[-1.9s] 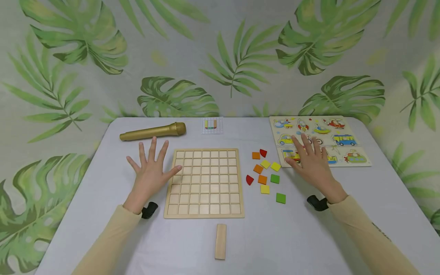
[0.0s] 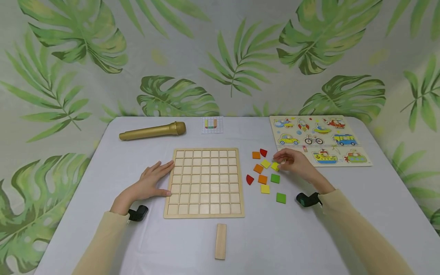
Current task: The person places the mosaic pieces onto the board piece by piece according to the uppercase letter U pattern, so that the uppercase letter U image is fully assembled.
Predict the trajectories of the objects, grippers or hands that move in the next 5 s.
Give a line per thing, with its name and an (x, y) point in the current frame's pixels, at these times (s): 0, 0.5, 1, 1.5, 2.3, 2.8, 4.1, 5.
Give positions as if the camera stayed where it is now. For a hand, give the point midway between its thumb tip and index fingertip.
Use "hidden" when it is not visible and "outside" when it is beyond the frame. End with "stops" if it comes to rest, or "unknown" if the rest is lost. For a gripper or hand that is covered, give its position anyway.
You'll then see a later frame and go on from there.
yellow square tile: (275, 166) (276, 165) (276, 166) (268, 162) (225, 161) (206, 160) (187, 162) (188, 162)
right hand: (277, 161) (277, 165) (278, 164) (270, 159) (228, 157) (209, 156) (193, 159) (232, 147)

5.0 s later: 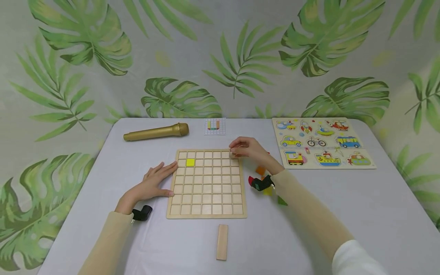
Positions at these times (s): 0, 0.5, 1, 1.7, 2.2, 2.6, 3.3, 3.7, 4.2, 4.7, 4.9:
yellow square tile: (268, 165) (268, 165) (268, 165) (268, 165) (268, 164) (268, 166) (234, 166) (212, 169) (194, 170) (190, 170) (189, 171)
right hand: (234, 148) (265, 150) (271, 157) (271, 160) (269, 163) (270, 163) (237, 164) (214, 166) (198, 167) stops

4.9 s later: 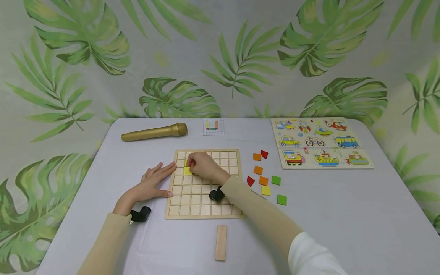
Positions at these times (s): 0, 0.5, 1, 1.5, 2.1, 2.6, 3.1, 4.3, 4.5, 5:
yellow square tile: (265, 191) (265, 191) (265, 191) (265, 191) (265, 191) (265, 191) (266, 192) (238, 179) (227, 178) (202, 176)
right hand: (193, 167) (201, 163) (243, 162) (268, 169) (273, 177) (270, 185) (269, 192) (241, 175) (230, 173) (205, 172)

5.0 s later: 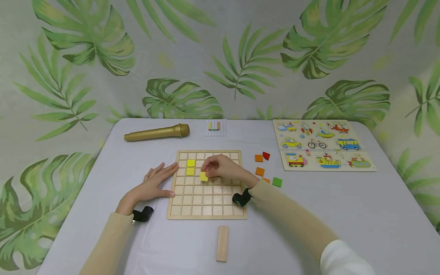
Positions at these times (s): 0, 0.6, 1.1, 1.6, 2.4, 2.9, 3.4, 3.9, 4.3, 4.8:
yellow square tile: (204, 176) (189, 180) stops
red quarter-circle tile: (266, 156) (266, 156) (266, 156) (266, 156) (266, 156) (266, 156) (266, 156) (267, 155) (264, 155) (244, 166)
right hand: (207, 172) (193, 175) (193, 177) (204, 168) (261, 151) (272, 151) (271, 153) (268, 155) (267, 154) (246, 163)

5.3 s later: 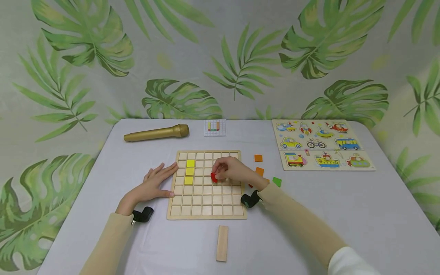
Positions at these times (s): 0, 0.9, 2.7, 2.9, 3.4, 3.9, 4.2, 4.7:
red quarter-circle tile: (214, 177) (188, 189) stops
right hand: (217, 175) (192, 185) (265, 167) (277, 168) (283, 173) (280, 179) (280, 180) (274, 176)

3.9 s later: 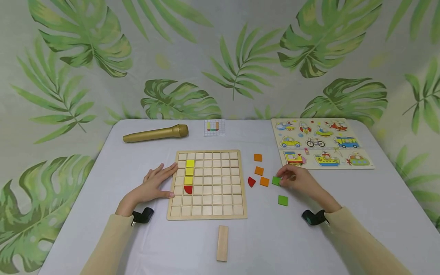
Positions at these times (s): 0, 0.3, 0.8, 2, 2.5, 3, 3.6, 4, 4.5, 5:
green square tile: (276, 181) (277, 181) (271, 180) (209, 188) (197, 190) stops
right hand: (280, 179) (279, 180) (274, 176) (213, 185) (201, 186) (202, 186) (224, 182) (251, 178) (278, 182) (284, 190)

